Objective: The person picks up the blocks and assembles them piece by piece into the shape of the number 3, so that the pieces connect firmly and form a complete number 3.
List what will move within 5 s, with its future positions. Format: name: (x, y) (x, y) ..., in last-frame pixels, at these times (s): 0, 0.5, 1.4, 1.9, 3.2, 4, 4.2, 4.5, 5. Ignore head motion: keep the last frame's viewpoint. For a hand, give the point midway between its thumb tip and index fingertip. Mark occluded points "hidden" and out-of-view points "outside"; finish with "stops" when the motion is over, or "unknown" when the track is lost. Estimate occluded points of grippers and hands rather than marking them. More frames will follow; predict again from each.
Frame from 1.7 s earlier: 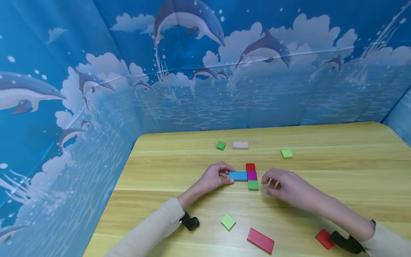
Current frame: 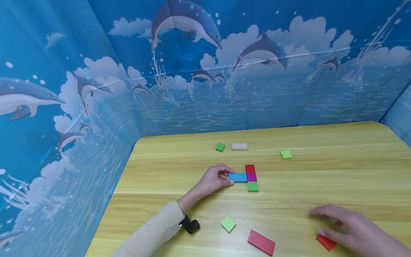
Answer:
red square block: (326, 242) (326, 242) (324, 240) (311, 230) (275, 207) (265, 201) (263, 200) (259, 199) (257, 200)
right hand: (319, 225) (328, 238) (328, 243) (314, 234) (280, 209) (271, 202) (269, 202) (265, 201) (262, 203)

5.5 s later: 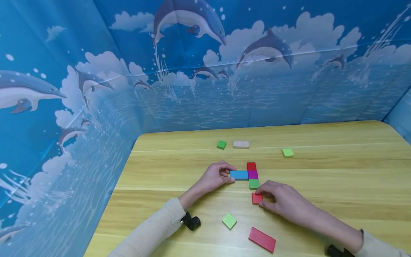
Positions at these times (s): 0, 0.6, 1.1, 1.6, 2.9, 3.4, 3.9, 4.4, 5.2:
right hand: (264, 200) (262, 198) (261, 197) (260, 197) (260, 197) (263, 190) (260, 181) stops

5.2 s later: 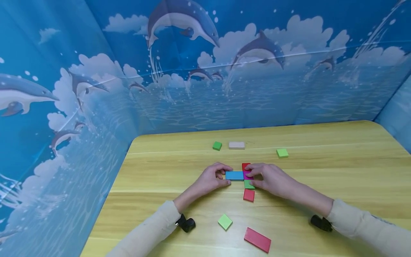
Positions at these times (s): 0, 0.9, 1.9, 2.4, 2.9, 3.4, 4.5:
long red rectangular block: (258, 240) (258, 240) (258, 240) (258, 241) (258, 239) (248, 218) (236, 205)
left hand: (239, 177) (246, 188) (261, 238) (261, 241) (261, 239) (252, 220) (242, 206)

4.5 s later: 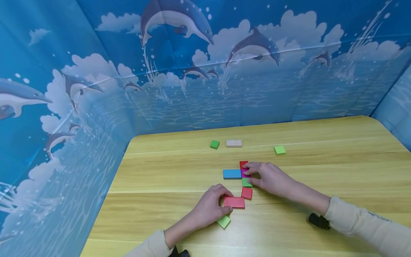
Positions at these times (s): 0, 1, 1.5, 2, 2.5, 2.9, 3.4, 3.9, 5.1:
light green square block: (224, 221) (224, 221) (224, 221) (223, 219) (223, 222) (220, 212) (212, 201) (211, 196) (217, 195)
left hand: (240, 204) (236, 200) (231, 211) (230, 220) (229, 222) (226, 215) (219, 204) (217, 199) (223, 198)

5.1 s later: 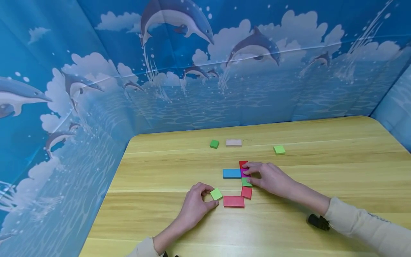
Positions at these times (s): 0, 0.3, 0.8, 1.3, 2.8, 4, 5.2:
left hand: (223, 197) (223, 198) (225, 195) (223, 183) (234, 174) stops

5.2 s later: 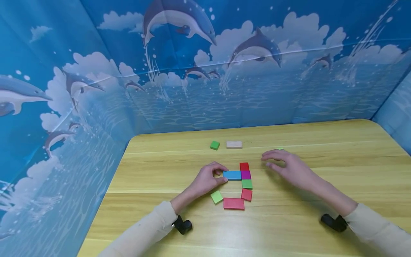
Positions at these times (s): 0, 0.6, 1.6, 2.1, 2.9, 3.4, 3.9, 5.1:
light green square block: (280, 150) (280, 150) (279, 152) (269, 155) (257, 155) (251, 156) (247, 156) (241, 157)
right hand: (271, 163) (284, 155) (285, 153) (276, 155) (265, 156) (259, 156) (255, 157) (248, 157)

